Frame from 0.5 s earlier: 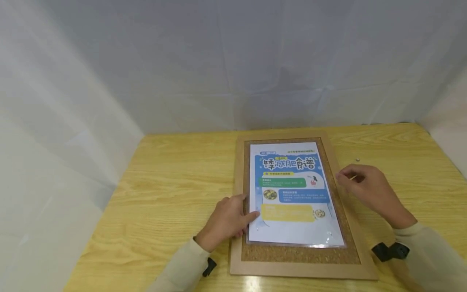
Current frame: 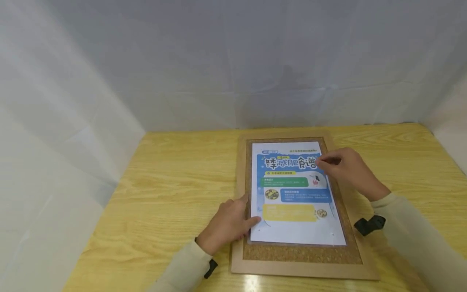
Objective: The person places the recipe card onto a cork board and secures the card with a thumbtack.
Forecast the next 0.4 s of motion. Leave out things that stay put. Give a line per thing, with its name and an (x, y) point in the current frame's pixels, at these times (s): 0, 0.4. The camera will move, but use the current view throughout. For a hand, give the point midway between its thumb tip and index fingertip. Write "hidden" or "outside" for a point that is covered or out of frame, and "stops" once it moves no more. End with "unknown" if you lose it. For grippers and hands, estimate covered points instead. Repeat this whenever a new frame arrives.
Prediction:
silver thumbtack: (317, 161) (292, 150)
right hand: (307, 162) (284, 151)

